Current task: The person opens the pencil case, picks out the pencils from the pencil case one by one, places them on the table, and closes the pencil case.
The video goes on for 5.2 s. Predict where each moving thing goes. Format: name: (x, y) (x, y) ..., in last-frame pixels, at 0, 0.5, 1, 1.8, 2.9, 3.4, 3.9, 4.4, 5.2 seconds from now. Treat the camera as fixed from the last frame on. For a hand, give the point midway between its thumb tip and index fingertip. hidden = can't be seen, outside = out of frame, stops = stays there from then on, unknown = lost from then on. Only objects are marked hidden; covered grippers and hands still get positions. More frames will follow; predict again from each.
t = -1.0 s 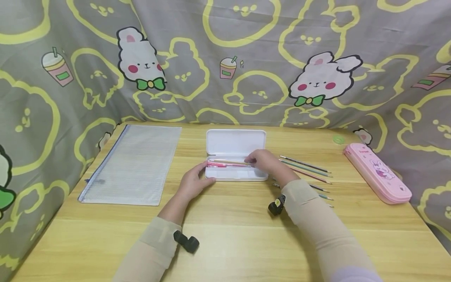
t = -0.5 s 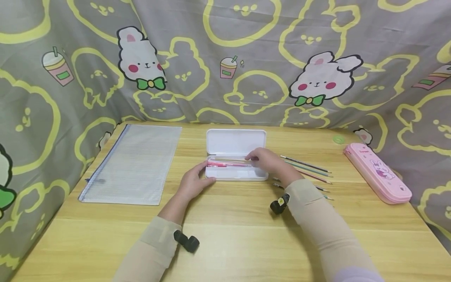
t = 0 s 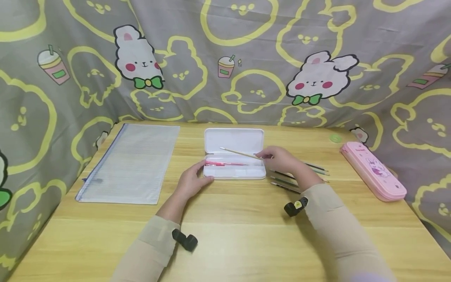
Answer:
yellow pencil: (243, 154) (268, 158) (293, 173) (294, 192) stops
right hand: (261, 158) (288, 167) (313, 185) (317, 204) (318, 202) (303, 172) (277, 142) (264, 128) (263, 135)

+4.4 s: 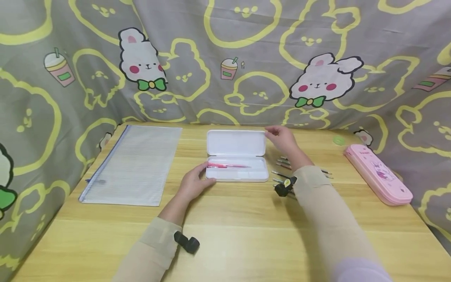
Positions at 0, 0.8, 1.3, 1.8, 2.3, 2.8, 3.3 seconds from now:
white plastic pencil case: (237, 157) (237, 159) (238, 163) (238, 166) stops
right hand: (267, 130) (266, 137) (268, 148) (269, 155) (268, 164) (265, 167) (265, 167)

